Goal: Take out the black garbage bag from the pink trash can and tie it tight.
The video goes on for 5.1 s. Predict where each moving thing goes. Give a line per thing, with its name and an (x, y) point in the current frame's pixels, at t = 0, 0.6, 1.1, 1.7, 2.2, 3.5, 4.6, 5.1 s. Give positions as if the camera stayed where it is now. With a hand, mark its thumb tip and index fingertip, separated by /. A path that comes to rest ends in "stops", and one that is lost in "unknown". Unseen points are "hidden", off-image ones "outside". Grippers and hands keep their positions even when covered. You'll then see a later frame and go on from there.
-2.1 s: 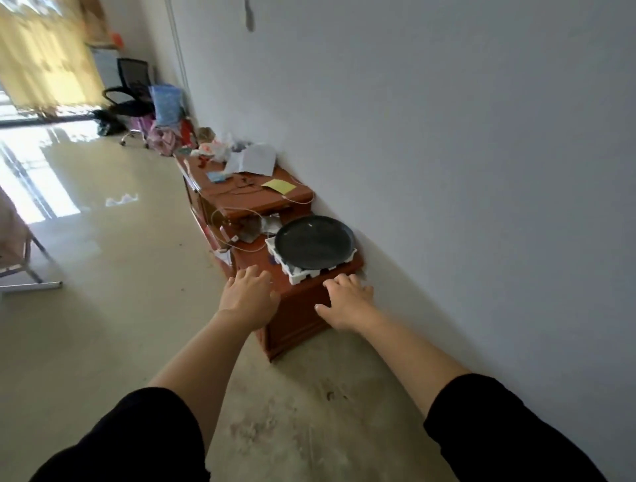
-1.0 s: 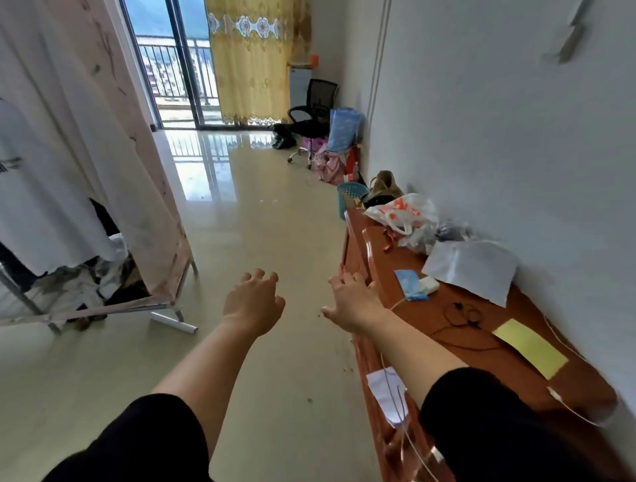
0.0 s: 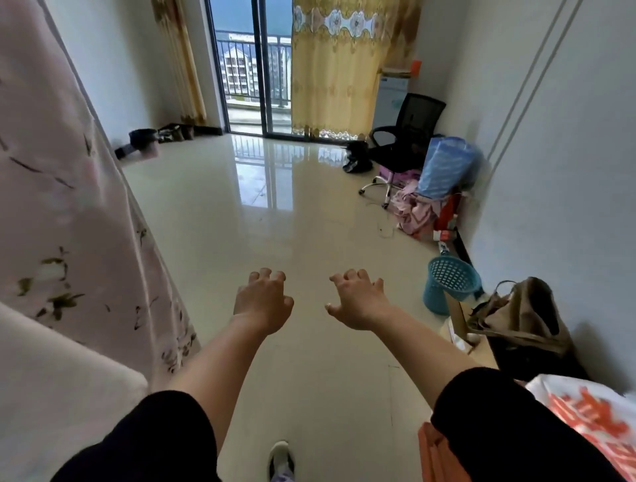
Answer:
left hand: (286, 293)/(280, 274) (249, 169)/(245, 165) (231, 123)/(227, 122) (196, 92)/(193, 88) (182, 88)/(179, 86) (141, 74)/(138, 75) (136, 120)/(133, 122) (131, 132)/(127, 134)
right hand: (326, 304)/(334, 277) (275, 176)/(280, 168) (249, 125)/(252, 123) (212, 94)/(213, 92) (199, 85)/(199, 84) (152, 73)/(152, 73) (146, 118)/(145, 119) (146, 128)/(145, 127)

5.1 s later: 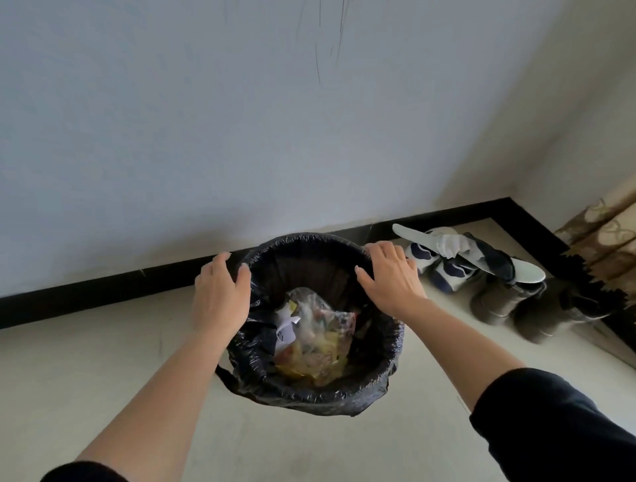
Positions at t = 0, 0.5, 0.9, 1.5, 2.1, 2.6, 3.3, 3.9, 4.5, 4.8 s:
black garbage bag: (312, 324) (314, 323) (316, 325) (313, 315) (314, 310) (312, 313) (318, 318) (321, 316) (309, 318) (313, 318)
left hand: (242, 262)/(225, 252) (243, 271)/(233, 273) (235, 272)/(224, 266) (266, 279)/(260, 256) (342, 338)/(329, 318) (360, 388)/(350, 390) (289, 291)/(253, 278) (249, 305)/(227, 320) (268, 303)/(257, 312) (292, 299)/(274, 322)
right hand: (358, 264)/(366, 247) (365, 260)/(375, 262) (378, 264)/(381, 269) (360, 278)/(355, 286) (347, 316)/(384, 298) (372, 299)/(381, 315) (337, 252)/(361, 231) (367, 248)/(359, 242) (324, 329)/(351, 304) (334, 291)/(333, 288)

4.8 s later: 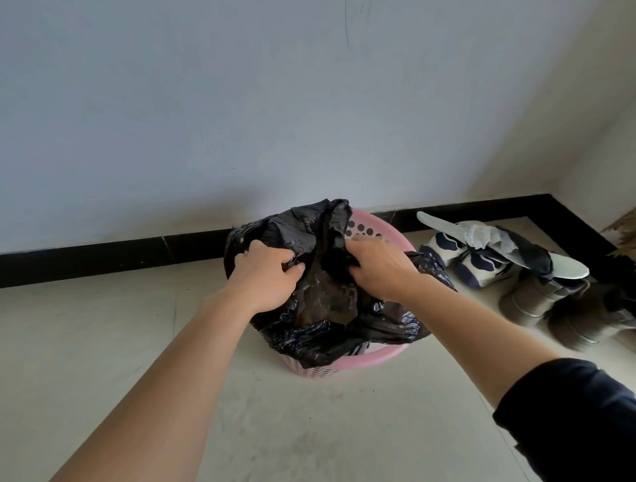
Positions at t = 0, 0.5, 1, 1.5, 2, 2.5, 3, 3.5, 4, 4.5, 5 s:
black garbage bag: (326, 285) (326, 285) (314, 226) (119, 216) outside (87, 359) (94, 375) (89, 372) (63, 342) (76, 347) (29, 342)
left hand: (304, 261)/(284, 282) (295, 247)/(295, 259) (250, 167)/(266, 175) outside/(36, 102) outside (28, 317)/outside outside (41, 345)/(45, 351) outside outside outside
right hand: (350, 261)/(348, 259) (355, 244)/(347, 240) (376, 154)/(378, 166) (204, 96)/(202, 108) (13, 145)/outside (137, 287)/(139, 280) (81, 264)/(115, 269) (116, 304)/(111, 311) (138, 227)/(157, 232) (131, 379)/(163, 298) (91, 243)/(136, 175)

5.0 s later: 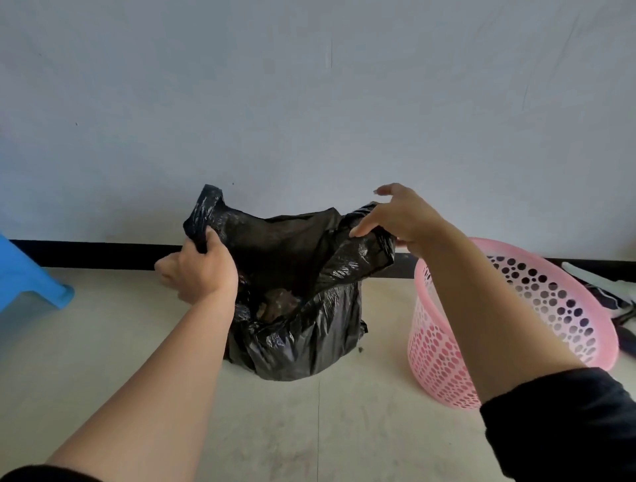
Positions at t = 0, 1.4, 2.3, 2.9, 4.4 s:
black garbage bag: (296, 294) (325, 302) (326, 305) (324, 313) (323, 316)
left hand: (203, 228)/(204, 246) (369, 221)/(320, 192) (324, 211)/(337, 218) (334, 234)/(338, 231) (307, 241)/(321, 227)
right hand: (355, 232)/(373, 193) (341, 175)/(345, 171) (364, 183)/(370, 210) (335, 262)/(355, 276) (332, 258)/(337, 251)

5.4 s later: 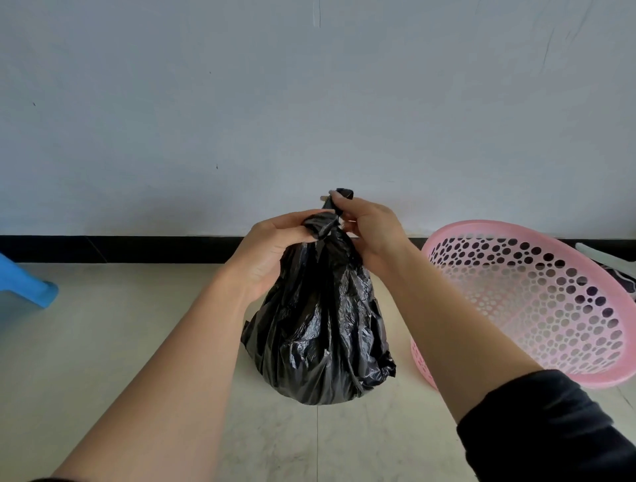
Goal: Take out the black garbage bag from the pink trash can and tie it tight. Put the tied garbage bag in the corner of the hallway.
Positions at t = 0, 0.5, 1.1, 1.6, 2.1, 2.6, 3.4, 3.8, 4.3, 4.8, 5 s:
black garbage bag: (320, 316) (321, 315) (313, 335) (318, 340) (311, 326) (320, 337) (321, 331) (323, 332) (331, 313) (161, 33) hidden
left hand: (325, 232)/(331, 214) (271, 236)/(292, 234) (215, 298)/(233, 299) (271, 280)/(270, 285) (243, 281)/(255, 286) (250, 256)/(262, 283) (313, 264)/(318, 265) (301, 288)/(324, 269) (265, 273)/(276, 272) (36, 90)/(83, 117) unknown
right hand: (331, 196)/(325, 204) (373, 212)/(368, 224) (398, 241)/(392, 241) (330, 265)/(330, 274) (363, 264)/(357, 272) (375, 248)/(369, 263) (328, 247)/(321, 249) (291, 243)/(314, 249) (300, 224)/(317, 232) outside unknown

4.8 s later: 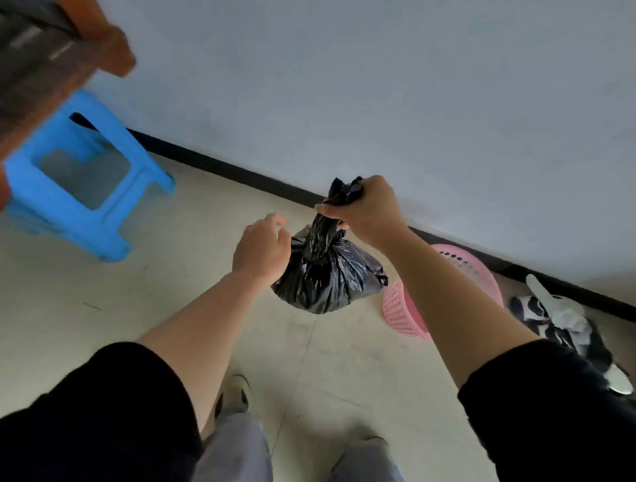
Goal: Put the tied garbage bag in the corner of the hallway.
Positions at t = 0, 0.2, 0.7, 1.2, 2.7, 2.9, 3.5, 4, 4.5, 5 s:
black garbage bag: (329, 270) (281, 269) hidden hidden hidden hidden hidden hidden hidden hidden
left hand: (281, 226)/(283, 218) (197, 221)/(206, 213) unknown
right hand: (317, 207)/(333, 213) (230, 172)/(276, 180) unknown

